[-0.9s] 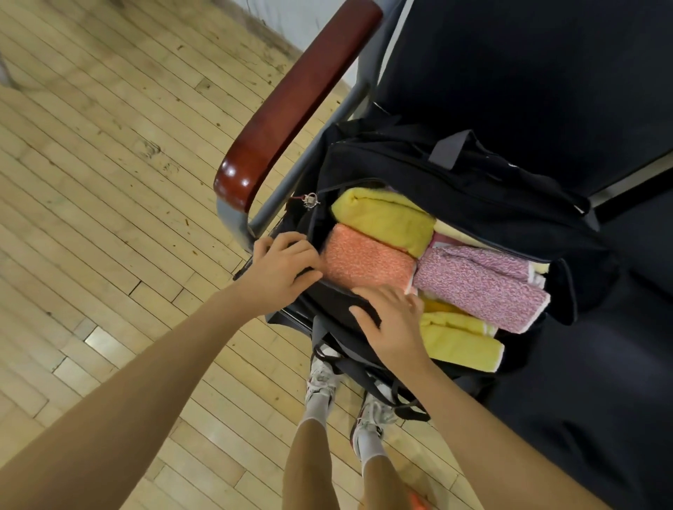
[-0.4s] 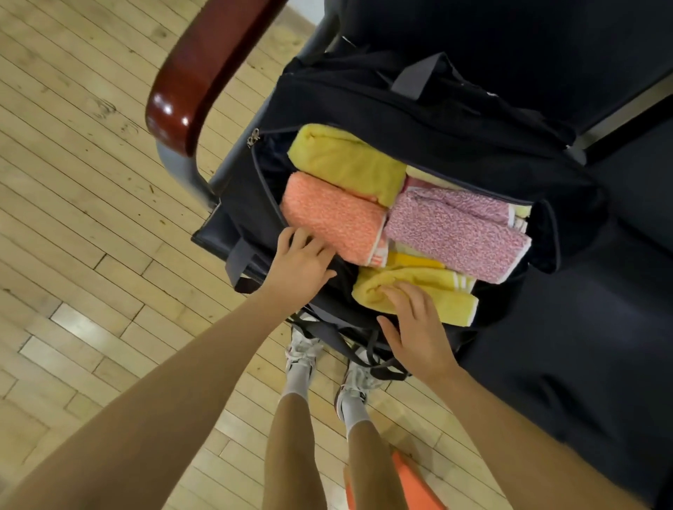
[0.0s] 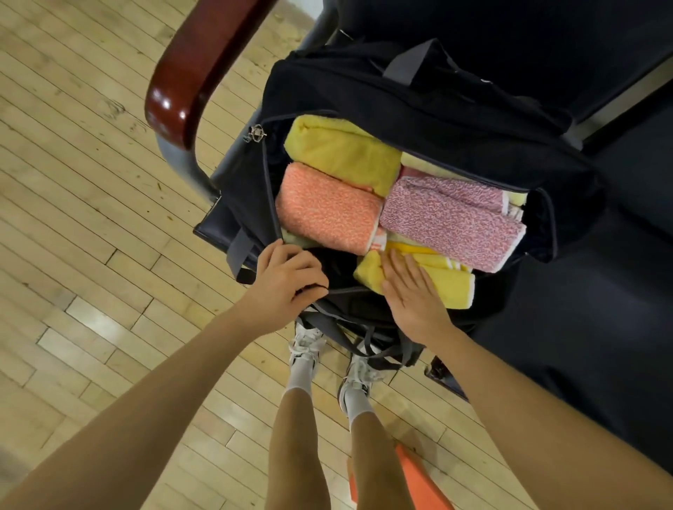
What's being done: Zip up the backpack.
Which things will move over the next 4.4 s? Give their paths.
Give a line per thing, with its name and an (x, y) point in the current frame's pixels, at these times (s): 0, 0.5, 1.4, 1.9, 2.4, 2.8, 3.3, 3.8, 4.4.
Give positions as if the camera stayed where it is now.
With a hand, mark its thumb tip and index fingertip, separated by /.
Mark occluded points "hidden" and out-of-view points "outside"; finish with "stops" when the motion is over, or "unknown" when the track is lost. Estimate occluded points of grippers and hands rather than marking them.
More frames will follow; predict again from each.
black duffel bag with gray straps: (405, 200) (410, 205) (435, 165) (423, 165) (441, 168) (447, 178) (470, 174) (496, 181) (523, 177)
left hand: (323, 284)/(324, 291) (339, 274)/(336, 274) (451, 104)/(443, 109) (413, 130)/(411, 125) (596, 233)/(599, 216) (606, 208)/(593, 205) (628, 218)/(627, 198) (599, 242)/(580, 239) (646, 239)/(626, 227)
right hand: (387, 283)/(388, 250) (399, 302)/(397, 309) (558, 187)/(554, 189) (504, 183)/(507, 178) (564, 264)/(560, 244) (536, 250)/(528, 240) (561, 265)/(547, 271) (628, 271)/(628, 275) (657, 264)/(647, 271)

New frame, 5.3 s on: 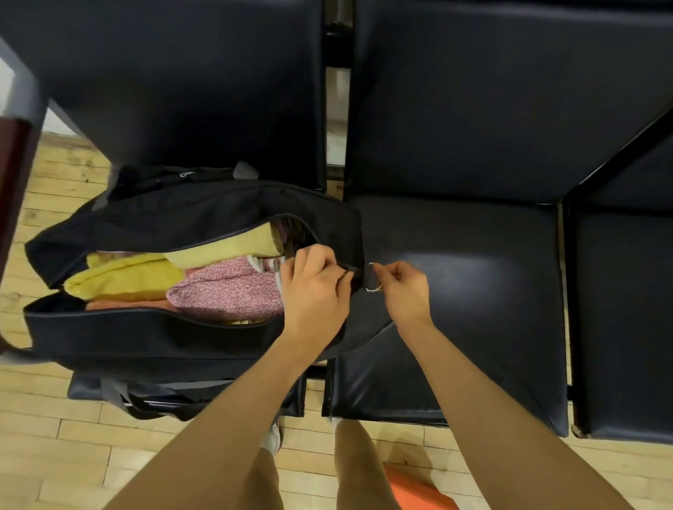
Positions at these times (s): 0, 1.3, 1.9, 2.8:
black duffel bag with gray straps: (200, 286) (170, 288) (129, 293) (100, 299)
left hand: (346, 270)/(337, 277) (132, 277)/(130, 280) (15, 292)/(18, 294) (2, 301)/outside
right hand: (375, 264)/(379, 281) (299, 291)/(297, 283) (162, 285)/(158, 284) (50, 298)/(45, 297)

